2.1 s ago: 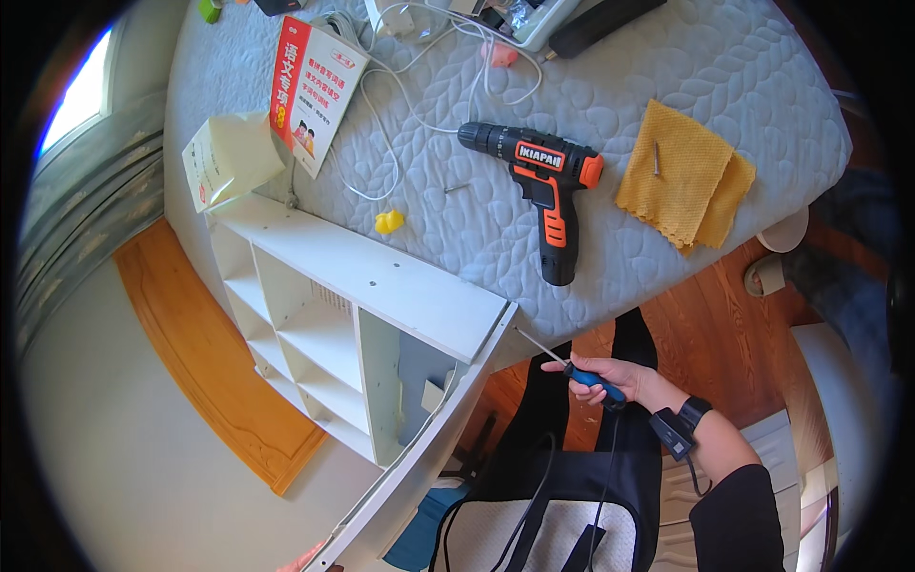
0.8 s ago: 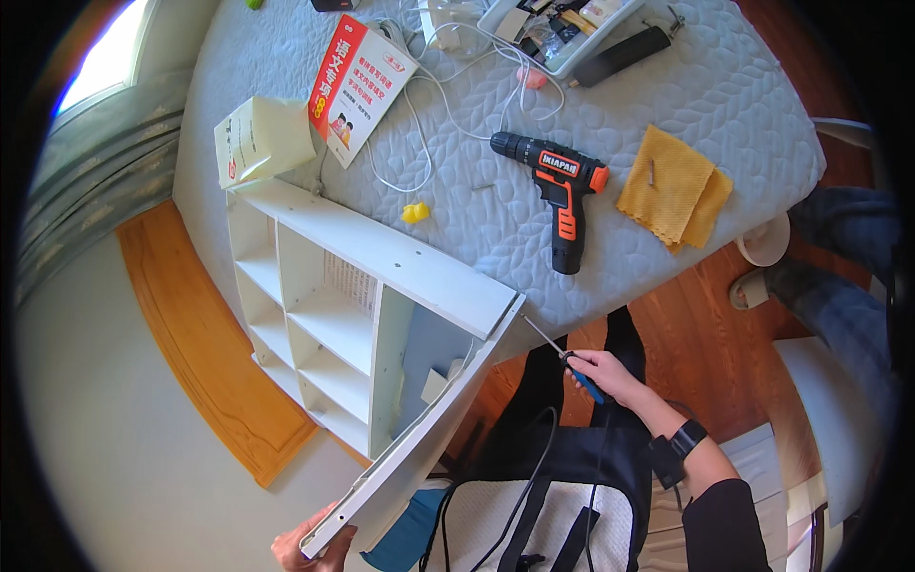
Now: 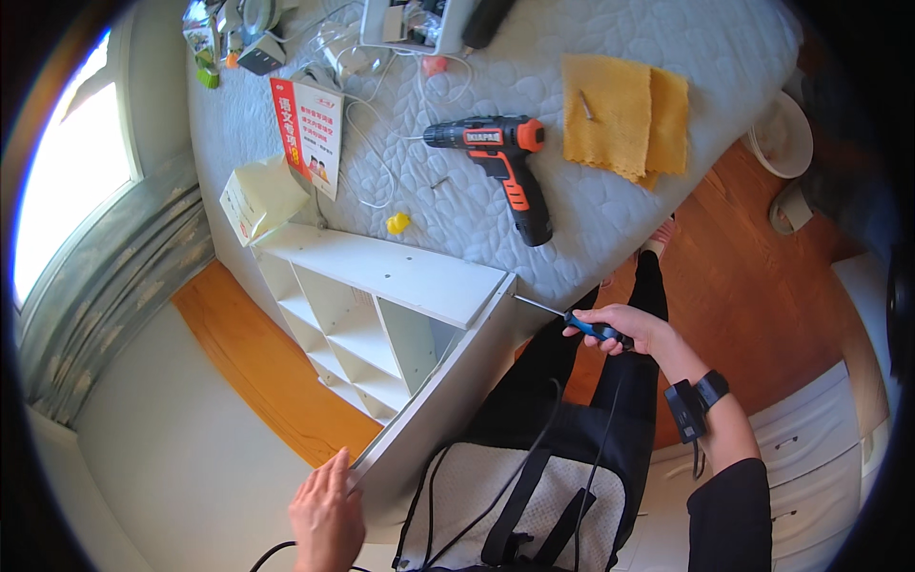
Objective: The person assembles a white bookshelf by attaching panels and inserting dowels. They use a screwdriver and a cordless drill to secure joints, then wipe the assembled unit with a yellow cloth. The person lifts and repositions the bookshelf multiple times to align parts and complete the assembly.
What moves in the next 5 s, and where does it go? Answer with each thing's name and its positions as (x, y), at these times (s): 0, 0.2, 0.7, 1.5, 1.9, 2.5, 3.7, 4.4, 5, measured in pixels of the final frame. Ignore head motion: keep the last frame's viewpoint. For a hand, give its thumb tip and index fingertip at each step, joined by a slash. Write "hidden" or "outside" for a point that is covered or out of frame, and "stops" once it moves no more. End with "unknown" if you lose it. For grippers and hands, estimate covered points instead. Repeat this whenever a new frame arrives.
blue-handled screwdriver: (575, 322) (574, 323) (573, 316) (588, 320) (572, 315) (571, 316) (562, 341) (557, 346) (565, 340)
left hand: (360, 493)/(344, 453) (404, 443)/(386, 412) outside (485, 251)/(492, 234) (478, 343)/(467, 336) (450, 385)/(427, 376) stops
right hand: (579, 311)/(572, 337) (575, 311)/(568, 338) (582, 303)/(581, 338) (585, 297)/(588, 329) (583, 301)/(585, 334) (579, 308)/(581, 338) (569, 331)/(560, 358) (564, 330)/(551, 348) (563, 324)/(553, 338)

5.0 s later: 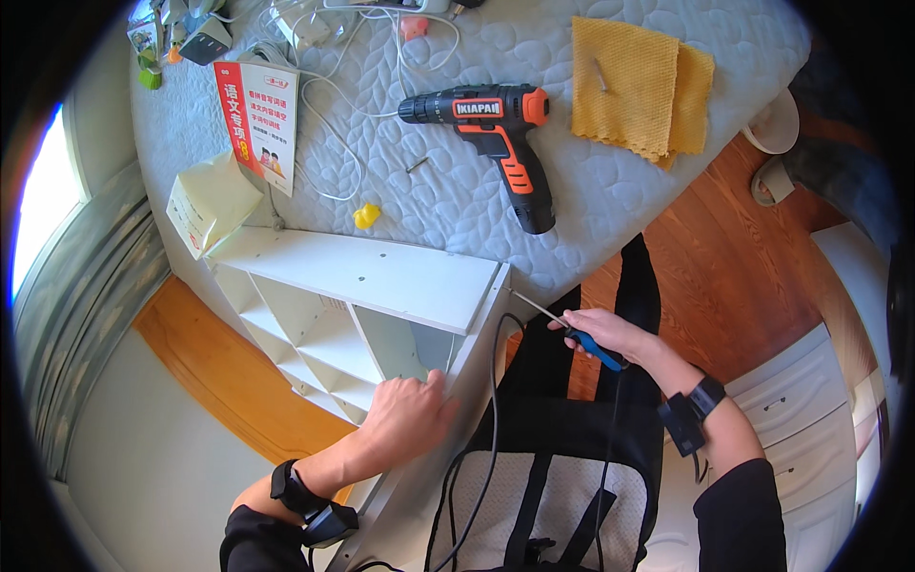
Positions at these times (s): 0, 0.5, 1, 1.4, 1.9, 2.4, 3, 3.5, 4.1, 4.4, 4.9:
blue-handled screwdriver: (572, 333) (581, 291) (596, 156) (562, 105) stops
right hand: (564, 315)/(552, 330) (575, 297)/(575, 276) (589, 175)/(598, 145) (505, 202)/(496, 198) (530, 287)/(522, 310) (515, 280)/(512, 301) (517, 278)/(515, 298) (511, 287)/(517, 295) (513, 282)/(508, 301) (513, 292)/(520, 293) (510, 291)/(517, 296)

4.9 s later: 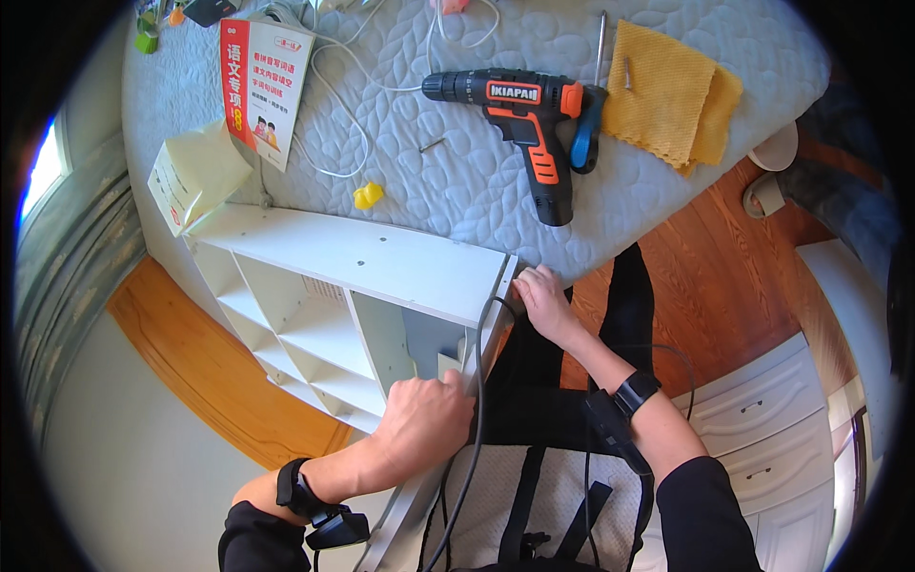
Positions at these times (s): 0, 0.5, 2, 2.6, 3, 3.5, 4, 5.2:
left hand: (467, 399)/(443, 396) (470, 400)/(445, 397) (455, 411)/(428, 410) (346, 434)/(355, 435) outside outside/(516, 563) (448, 534)/(457, 522) (449, 525)/(452, 526)
right hand: (514, 283)/(520, 289) (518, 274)/(521, 297) (511, 284)/(517, 294) (508, 322)/(511, 312) (400, 529)/(377, 519) (412, 544)/(343, 570) (612, 559)/(603, 551) (491, 342)/(467, 315)

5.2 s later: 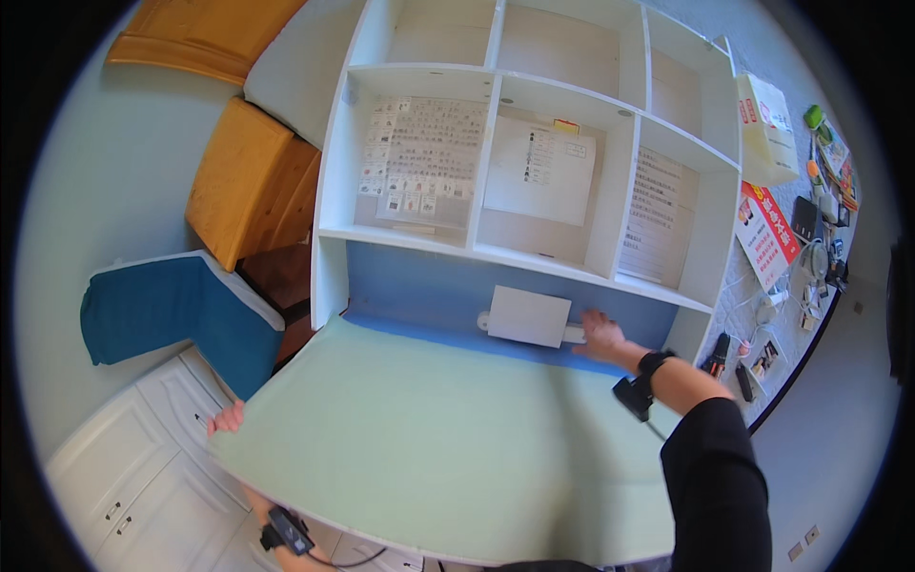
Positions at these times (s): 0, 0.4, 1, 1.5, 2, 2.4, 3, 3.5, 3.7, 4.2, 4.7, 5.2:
long white light bar: (569, 333) (560, 352) (775, 298) (722, 300) stops
left hand: (249, 415)/(247, 416) (233, 401)/(233, 402) (224, 395)/(229, 404) (199, 417)/(212, 430) (190, 425)/(214, 444) (191, 396)/(216, 417) (185, 350)/(196, 361) (157, 360)/(171, 367) (159, 374)/(172, 384) (143, 346)/(159, 347) (649, 522)/(674, 461) (652, 520)/(664, 509)
right hand: (570, 349)/(583, 320) (584, 370)/(590, 351) (790, 317)/(777, 320) (745, 339)/(731, 336) (713, 490)/(708, 438) (616, 525)/(607, 465) (803, 478)/(784, 475) (728, 488)/(749, 470) (730, 459)/(749, 442) (745, 439)/(754, 437) (645, 386)/(635, 379) (636, 348)/(623, 348)

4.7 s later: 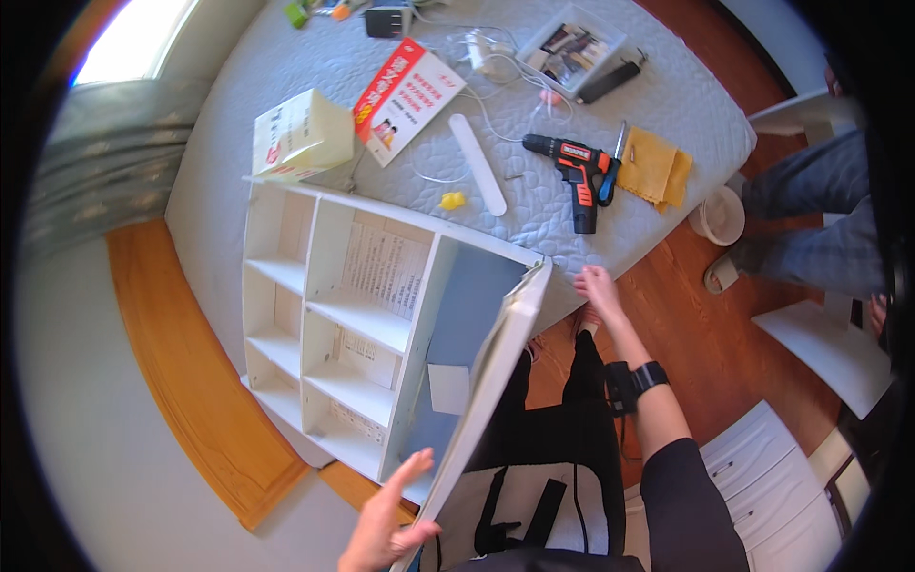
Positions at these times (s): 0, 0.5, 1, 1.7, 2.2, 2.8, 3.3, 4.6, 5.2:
left hand: (429, 518)/(408, 468) (432, 515)/(428, 503) (421, 537)/(419, 511) (412, 545)/(407, 519) (415, 545)/(406, 510) (412, 544)/(408, 510) (399, 538)/(407, 499) (417, 539)/(412, 505) (429, 524)/(427, 488)
right hand: (583, 263)/(580, 267) (547, 257)/(541, 277) (550, 262)/(547, 278) (552, 263)/(548, 273) (553, 262)/(545, 272) (546, 266)/(553, 273) (550, 267)/(552, 270) (553, 267)/(550, 265) (611, 170)/(605, 164)

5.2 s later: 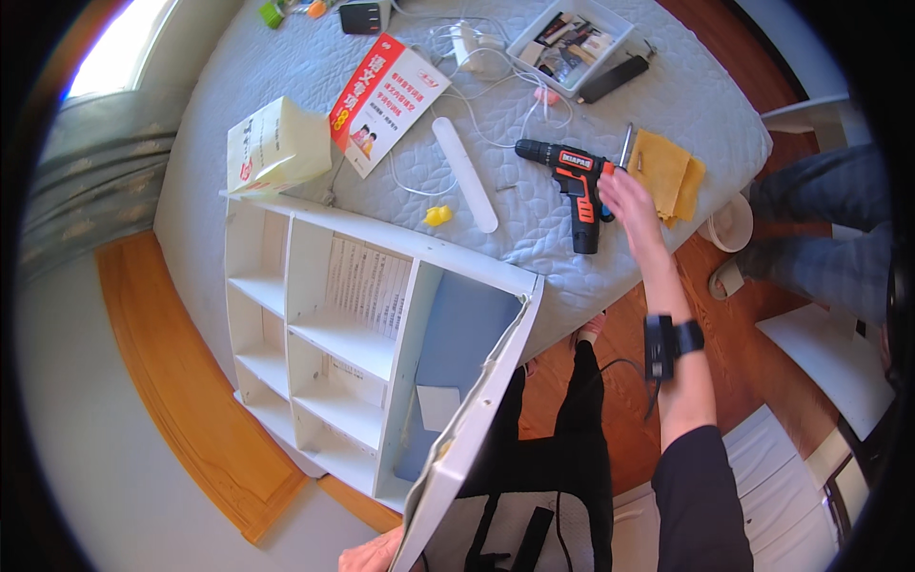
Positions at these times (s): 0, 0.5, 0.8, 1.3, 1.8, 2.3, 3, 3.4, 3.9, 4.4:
white bookshelf with desk panel: (379, 357) (379, 357) (379, 357) (379, 357) (380, 385) (365, 381) (350, 365) (352, 365) (359, 357) (344, 363)
left hand: outside/(412, 543) (430, 567)/(420, 517) outside/(397, 538) outside outside outside outside/(387, 566) (383, 571)/(385, 565) (407, 545)/(407, 542) (450, 527)/(457, 517)
right hand: (616, 181)/(609, 173) (549, 402)/(561, 351) (455, 500)/(469, 348) (541, 252)/(526, 330) (557, 186)/(560, 278) (530, 121)/(532, 209) (394, 90)/(393, 140) (415, 113)/(417, 156) (475, 166)/(456, 174) (699, 272)/(690, 275)

